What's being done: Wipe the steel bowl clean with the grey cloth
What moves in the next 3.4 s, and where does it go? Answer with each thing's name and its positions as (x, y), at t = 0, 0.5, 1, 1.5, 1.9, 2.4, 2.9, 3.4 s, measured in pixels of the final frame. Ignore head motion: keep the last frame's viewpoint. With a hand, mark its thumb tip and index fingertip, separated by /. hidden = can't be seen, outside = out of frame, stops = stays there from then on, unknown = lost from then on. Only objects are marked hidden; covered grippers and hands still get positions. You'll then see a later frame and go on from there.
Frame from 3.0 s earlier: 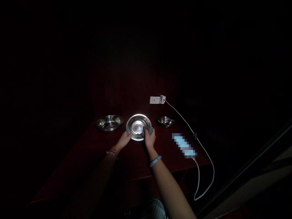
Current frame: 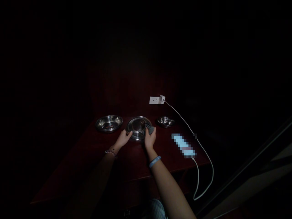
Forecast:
left hand: (133, 130)/(133, 131) (134, 131)/(134, 131) (134, 130)/(133, 125) (135, 131)/(135, 126) (133, 132)/(135, 128) (134, 133)/(135, 129) (134, 132)/(134, 127) (135, 131)/(133, 124)

